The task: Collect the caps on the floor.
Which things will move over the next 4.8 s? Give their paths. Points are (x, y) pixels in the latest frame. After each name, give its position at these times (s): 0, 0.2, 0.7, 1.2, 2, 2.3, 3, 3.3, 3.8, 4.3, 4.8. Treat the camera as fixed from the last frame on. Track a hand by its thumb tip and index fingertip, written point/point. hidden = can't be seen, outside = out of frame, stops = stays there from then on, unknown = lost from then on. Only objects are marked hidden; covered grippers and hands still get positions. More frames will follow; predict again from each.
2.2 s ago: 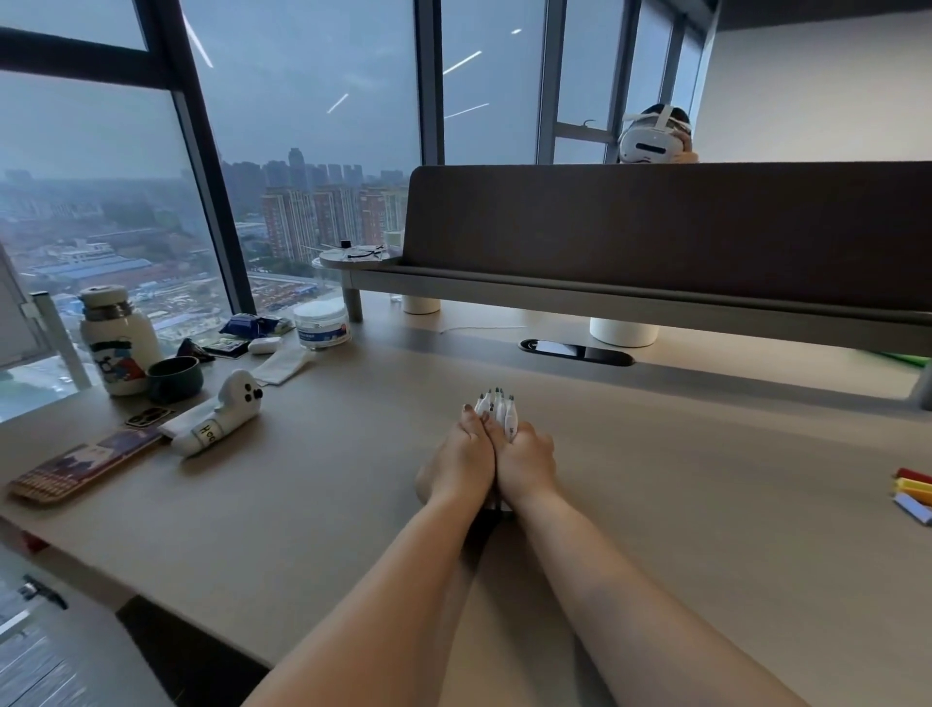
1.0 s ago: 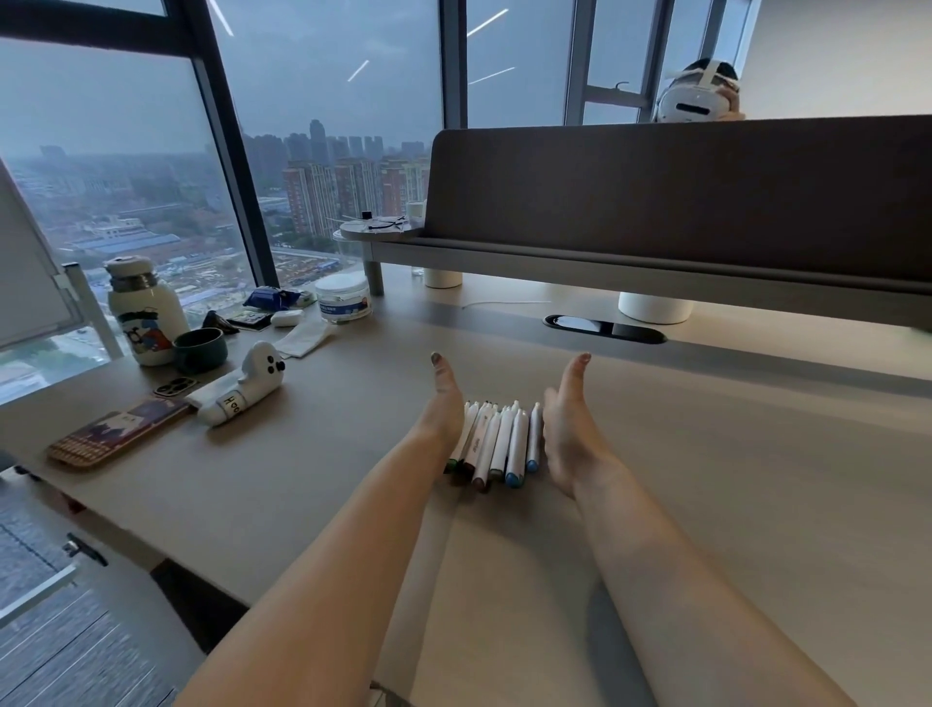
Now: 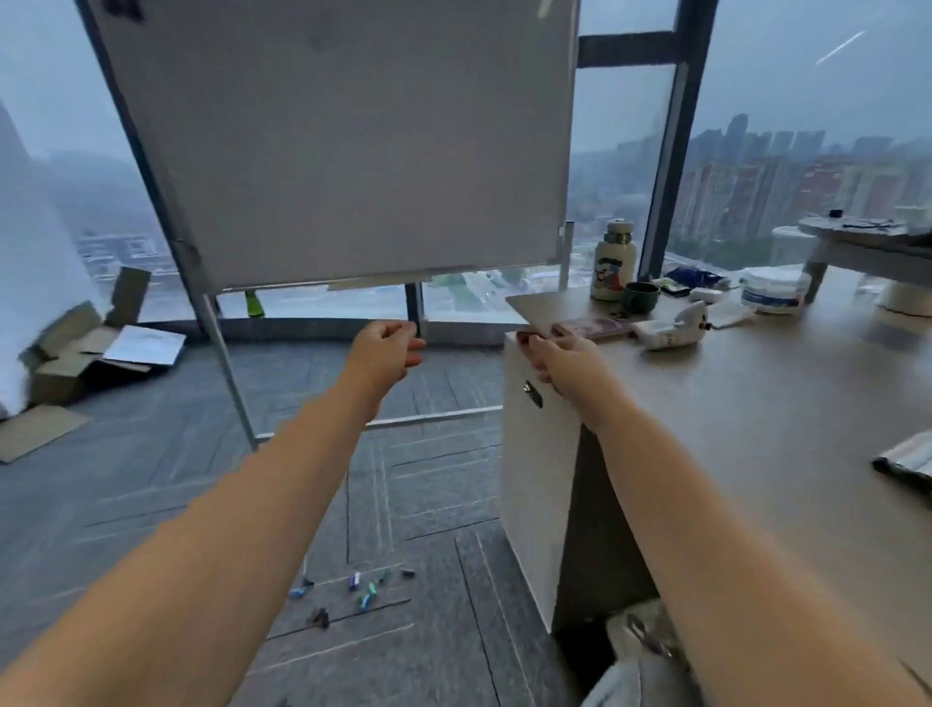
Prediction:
left hand: (409, 324)/(412, 327) (269, 365)/(275, 370) (205, 505)/(215, 505) (289, 596)/(288, 600) (324, 605)/(312, 601) (313, 602)/(311, 604) (315, 606)/(317, 615) (330, 614)/(313, 621) (315, 609)/(322, 616) (289, 598)/(290, 591) (303, 594)/(294, 599)
right hand: (532, 336)/(532, 360) (410, 373)/(412, 391) (350, 486)/(347, 496) (360, 578)/(360, 582) (357, 566)/(361, 575) (376, 586)/(375, 589) (383, 588)/(381, 588) (365, 589)/(380, 589) (387, 581)/(385, 588) (410, 561)/(415, 564) (396, 567)/(401, 575)

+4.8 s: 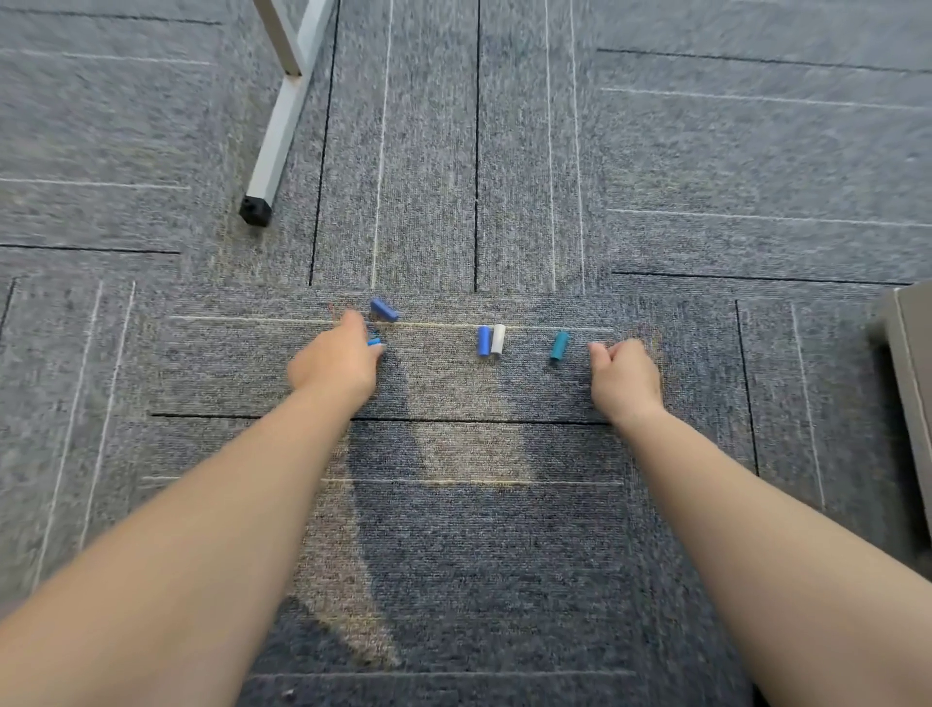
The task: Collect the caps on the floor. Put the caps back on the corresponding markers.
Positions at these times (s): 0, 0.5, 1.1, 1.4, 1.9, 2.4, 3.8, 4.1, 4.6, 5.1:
dark teal cap: (559, 346) (555, 360) (565, 326) hidden hidden hidden hidden hidden hidden hidden
left hand: (377, 335)/(356, 338) (379, 336)/(386, 356) (367, 324)/(383, 318) (366, 301)/(361, 307) (400, 311)/(374, 304) (441, 318)/(442, 328) unknown
right hand: (600, 339)/(604, 357) (547, 323)/(568, 341) (549, 323)/(553, 310) (527, 309)/(528, 318) (502, 336)/(512, 332) (532, 321)/(535, 329) unknown

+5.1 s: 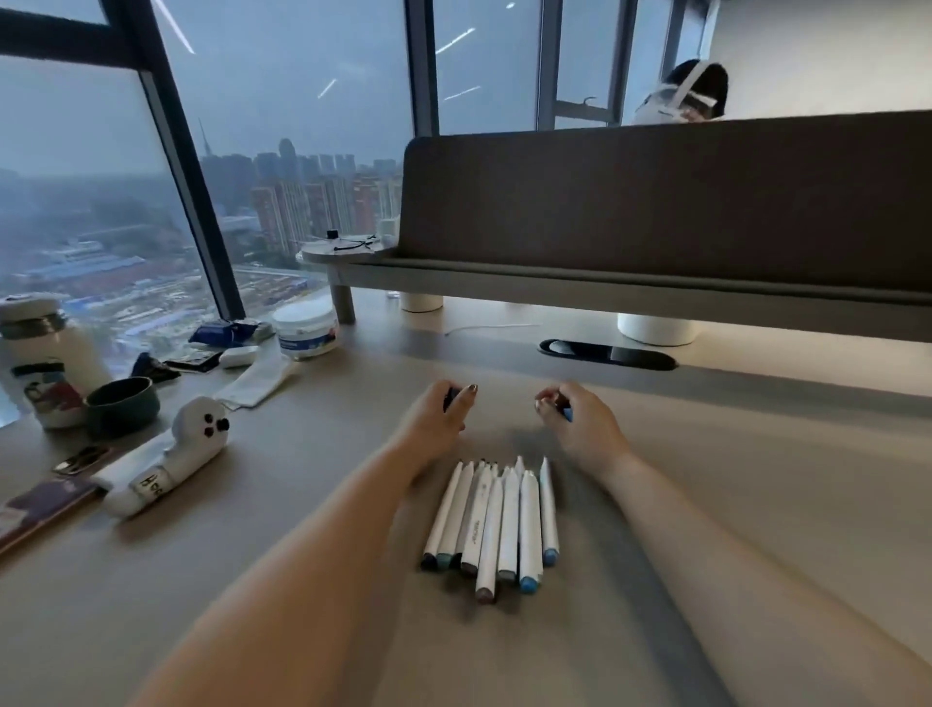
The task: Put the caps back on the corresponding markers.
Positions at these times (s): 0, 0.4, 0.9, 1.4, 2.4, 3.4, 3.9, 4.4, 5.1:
light blue cap: hidden hidden (579, 461) (579, 461) (579, 461) (575, 460) (595, 440) (573, 465) (573, 460)
left hand: (471, 389)/(467, 404) (502, 408)/(504, 411) (461, 365)/(488, 377) (435, 367)/(469, 367) (460, 426)/(454, 405) (461, 446)/(463, 438) (449, 437)/(446, 432) (461, 491)/(432, 482) (542, 514)/(514, 487)
right hand: (538, 405)/(539, 404) (525, 424)/(521, 419) (575, 379)/(542, 391) (590, 384)/(558, 387) (581, 421)/(578, 417) (573, 460)/(577, 445) (597, 447)/(583, 427) (558, 473)/(565, 452) (559, 469)/(565, 449)

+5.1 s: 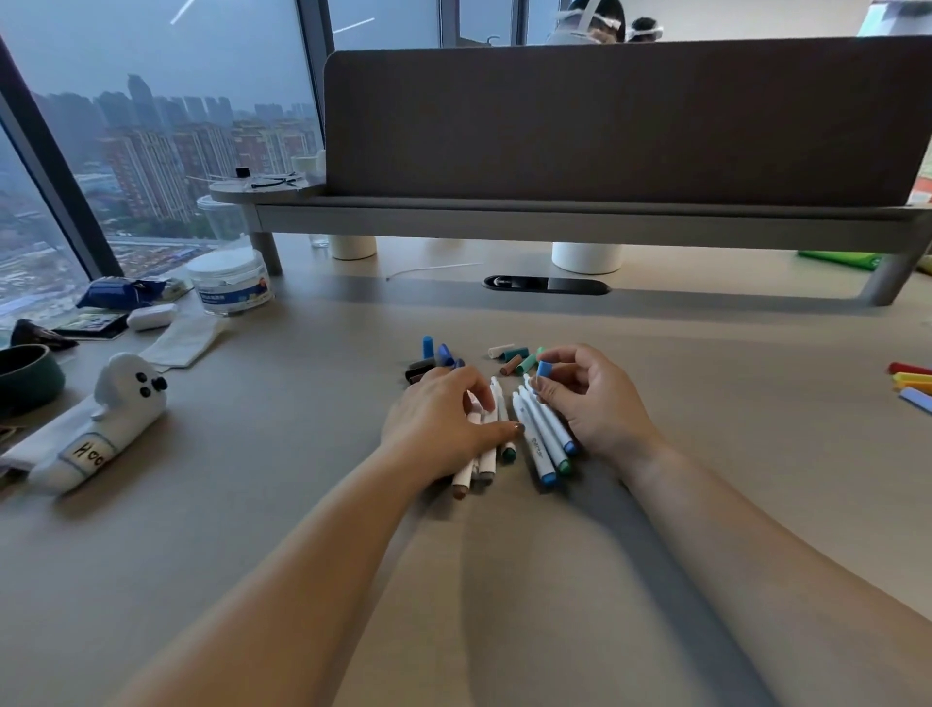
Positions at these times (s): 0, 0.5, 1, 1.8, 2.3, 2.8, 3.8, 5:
white marker with light blue end: (553, 421) (553, 421) (553, 421) (592, 409) (591, 379) (554, 349) (556, 357) (365, 385)
light blue cap: (543, 370) (562, 359) (569, 357) (603, 359) (643, 350) (613, 329) (600, 348) (389, 366)
left hand: (523, 419)/(493, 401) (551, 413)/(518, 417) (556, 414)/(514, 405) (609, 407)/(572, 404) (579, 385)/(547, 384) (520, 352)/(531, 355) (527, 353)/(534, 347) (350, 387)/(338, 398)
right hand: (532, 379)/(537, 358) (552, 364)/(561, 349) (577, 351)/(571, 346) (611, 350)/(612, 346) (647, 349)/(643, 330) (618, 343)/(622, 321) (608, 333)/(608, 340) (542, 392)/(553, 390)

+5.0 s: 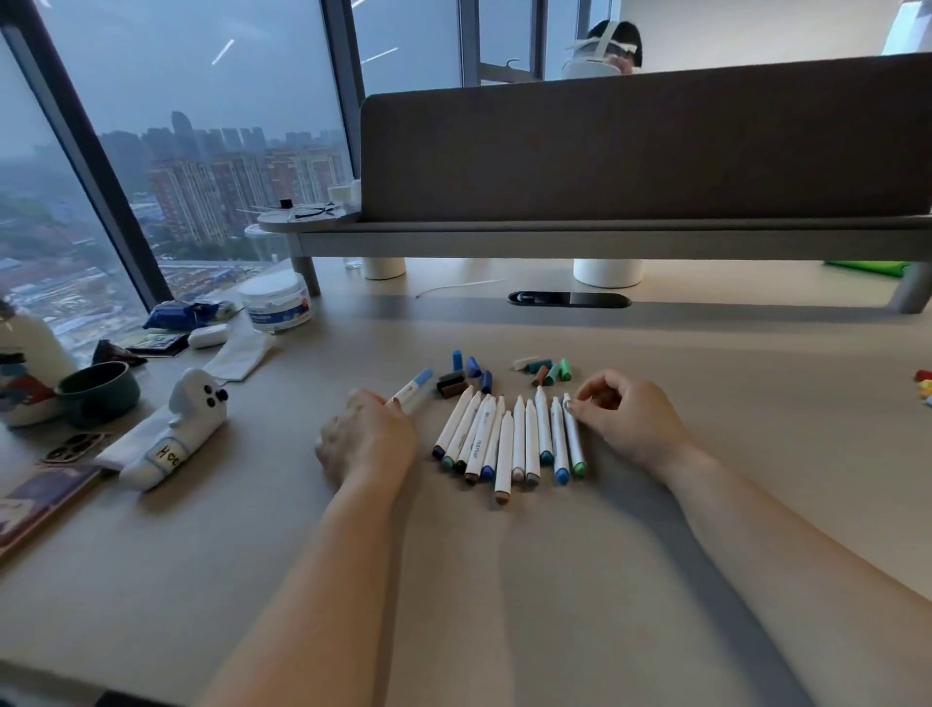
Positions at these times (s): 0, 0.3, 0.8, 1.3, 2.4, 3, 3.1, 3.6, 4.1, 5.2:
white marker with light blue end: (403, 395) (405, 406) (402, 416) (400, 428) (400, 428) (400, 428) (400, 428) (400, 428) (400, 428) hidden
white marker with green end: (574, 437) (569, 440) (592, 441) (578, 376) (542, 355) (568, 361) (575, 366) (587, 378) (567, 380) (453, 413)
bright green cap: (565, 370) (565, 370) (565, 370) hidden (603, 371) (607, 356) (615, 354) (604, 359) (595, 362) (463, 395)
left hand: (388, 397)/(377, 407) (390, 407)/(367, 411) (455, 371)/(442, 366) (582, 386)/(559, 385) (538, 366)/(559, 376) (541, 378)/(547, 388) (543, 384)/(546, 392) (553, 398)/(549, 404) (552, 385)/(538, 394) (433, 406)/(428, 415)
right hand: (566, 401)/(576, 399) (561, 414)/(570, 408) (575, 416)/(591, 396) (572, 356)/(583, 357) (614, 363)/(606, 360) (618, 348)/(618, 345) (625, 346)/(627, 342) (612, 347)/(617, 343) (597, 348)/(603, 348) (600, 350)/(589, 363)

